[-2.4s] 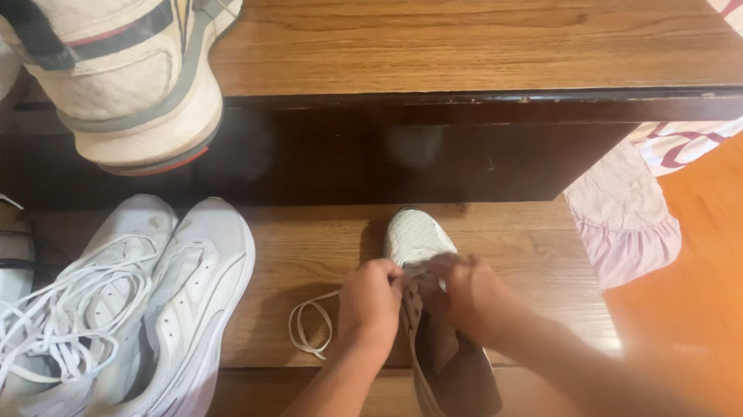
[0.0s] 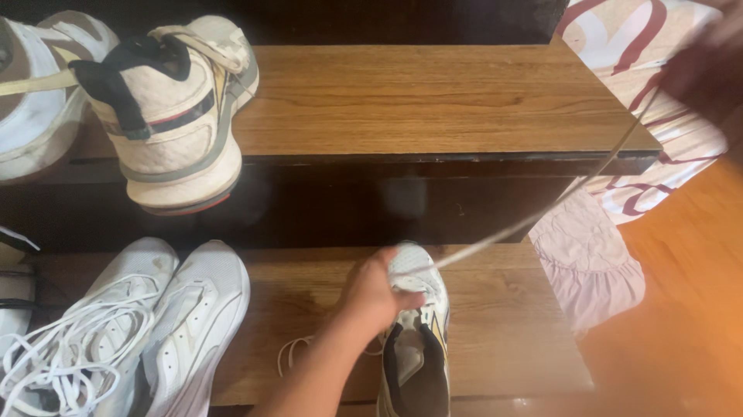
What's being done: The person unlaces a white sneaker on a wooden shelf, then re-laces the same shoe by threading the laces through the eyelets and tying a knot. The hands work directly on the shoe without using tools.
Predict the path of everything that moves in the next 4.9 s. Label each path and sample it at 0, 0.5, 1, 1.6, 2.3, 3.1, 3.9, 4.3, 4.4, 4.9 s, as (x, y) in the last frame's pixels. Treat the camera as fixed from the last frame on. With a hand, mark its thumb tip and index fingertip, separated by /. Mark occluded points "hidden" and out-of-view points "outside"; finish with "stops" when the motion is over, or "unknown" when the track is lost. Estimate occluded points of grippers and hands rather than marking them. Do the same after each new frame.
white mesh sneaker with black lining: (416, 336) (420, 350) (419, 349) (421, 350) (423, 351) (421, 353) stops
white shoelace: (427, 273) (412, 303) (409, 307) (406, 306) (410, 296) (397, 302) stops
left hand: (415, 292)/(392, 257) (402, 315)/(396, 315) (405, 324)/(396, 321) (404, 325)/(398, 327) (390, 307)/(388, 305) (407, 324)/(386, 321) (388, 327)/(392, 329) (382, 322)/(386, 319) stops
right hand: (643, 106)/(626, 100) (428, 312)/(422, 307) (417, 313)/(419, 310) (417, 319)/(415, 316) (420, 308)/(416, 310) (410, 311)/(407, 313) (411, 324)/(405, 325) (409, 312)/(410, 316) (408, 311)/(407, 317) (415, 336)/(406, 323)

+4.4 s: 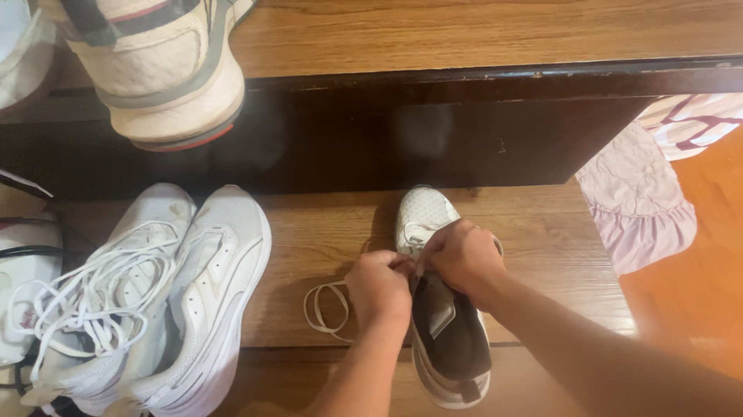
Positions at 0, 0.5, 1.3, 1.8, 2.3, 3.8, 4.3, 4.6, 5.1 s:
left hand: (405, 265)/(410, 262) (399, 264)/(412, 266) (369, 261)/(377, 253) (412, 261)/(424, 249) (347, 281)/(348, 290) (399, 272)/(400, 270) (341, 301)/(338, 302) (398, 275)/(401, 276) (402, 256)/(392, 250)
right hand: (432, 253)/(430, 260) (439, 279)/(429, 266) (425, 274)/(429, 264) (425, 270)/(428, 259) (429, 284)/(435, 275) (466, 305)/(444, 288) (471, 306)/(449, 297) (467, 308)/(449, 293) (460, 306)/(452, 298)

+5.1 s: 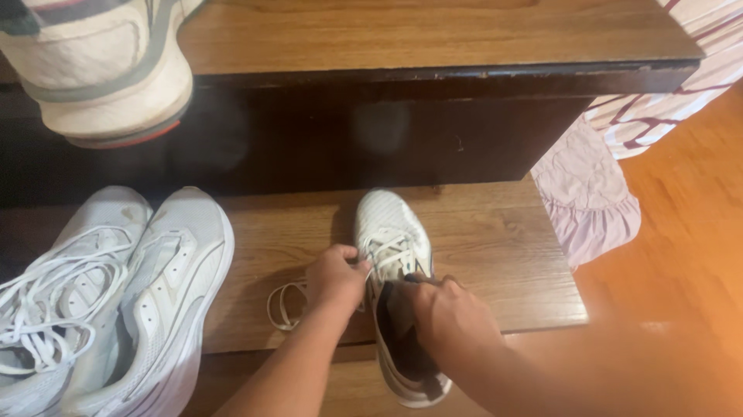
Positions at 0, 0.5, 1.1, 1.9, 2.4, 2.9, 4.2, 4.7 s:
white mesh sneaker with black lining: (402, 298) (405, 299) (404, 308) (404, 308) (404, 308) (404, 308) (404, 308) (424, 300)
white shoelace: (385, 259) (373, 254) (387, 251) (396, 237) (384, 240) (385, 237) (396, 259) (413, 256)
left hand: (368, 263)/(358, 256) (344, 213)/(336, 230) (377, 208)/(369, 200) (439, 162)/(445, 154) (395, 191)/(391, 200) (334, 210)/(339, 218) (414, 239)/(413, 218) (406, 243)/(406, 248)
right hand: (425, 311)/(417, 302) (429, 307)/(413, 294) (382, 219)/(386, 232) unknown

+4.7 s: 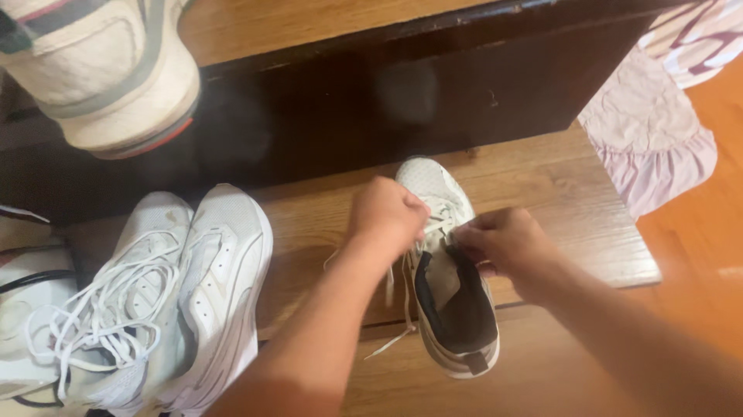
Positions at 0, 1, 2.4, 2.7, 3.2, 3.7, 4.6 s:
white mesh sneaker with black lining: (448, 269) (438, 271) (438, 260) (441, 259) (441, 263) (441, 266) (433, 264)
left hand: (425, 212)/(426, 218) (435, 218)/(423, 221) (413, 213)/(415, 210) (432, 223)/(422, 219) (443, 231)/(422, 218) (436, 223)/(413, 219) (421, 258)/(400, 249)
right hand: (459, 229)/(456, 236) (445, 231)/(453, 237) (454, 235)/(449, 235) (451, 235)/(451, 238) (474, 250)/(482, 244) (472, 244)/(471, 237) (492, 250)/(498, 251)

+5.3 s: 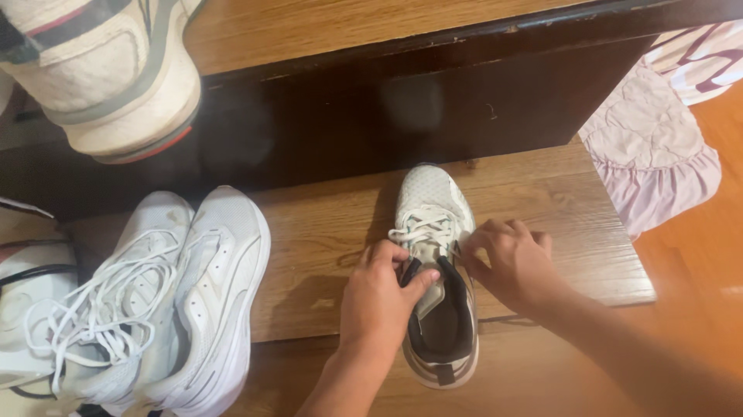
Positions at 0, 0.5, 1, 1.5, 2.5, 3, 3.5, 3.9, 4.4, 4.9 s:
white shoelace: (430, 232) (446, 246) (459, 236) (434, 227) (435, 241) (432, 235) (425, 235) (422, 237) (426, 238) (429, 241)
left hand: (433, 274)/(402, 259) (432, 269)/(405, 265) (465, 233)/(438, 210) (405, 219)/(411, 232) (409, 241)/(410, 245) (424, 242)/(410, 226) (429, 284)/(409, 259) (424, 285)/(416, 271) (424, 270)/(417, 269) (412, 267)/(413, 268)
right hand: (471, 264)/(471, 258) (535, 271)/(538, 274) (524, 211)/(521, 210) (595, 199)/(586, 198) (597, 170)/(561, 150) (446, 224)/(445, 229) (442, 245)/(446, 247) (432, 246)/(434, 250) (436, 249)/(438, 249) (442, 256)/(445, 251)

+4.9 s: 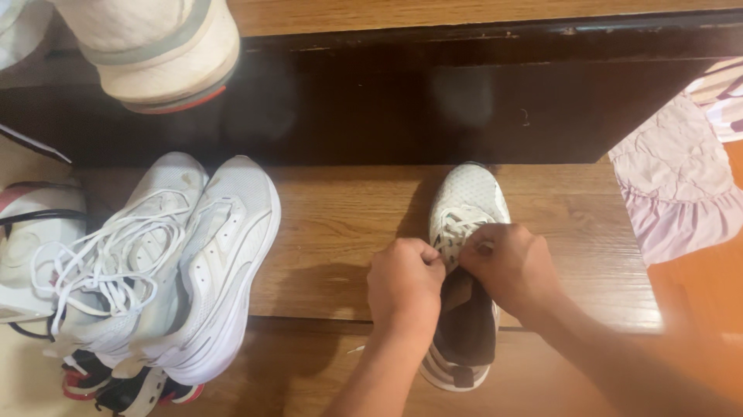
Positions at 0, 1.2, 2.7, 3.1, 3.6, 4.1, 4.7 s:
white shoelace: (455, 236) (448, 227) (446, 232) (443, 228) (439, 235) (445, 236) (444, 241)
left hand: (436, 259)/(436, 260) (445, 252)/(434, 256) (422, 255)/(424, 254) (428, 255)/(427, 257) (383, 294)/(389, 288) (427, 258)/(429, 249) (370, 292)/(370, 279)
right hand: (466, 253)/(469, 248) (459, 245)/(453, 254) (448, 265)/(447, 257) (446, 244)/(439, 254) (455, 234)/(463, 238) (466, 273)/(470, 258) (473, 278)/(487, 276)

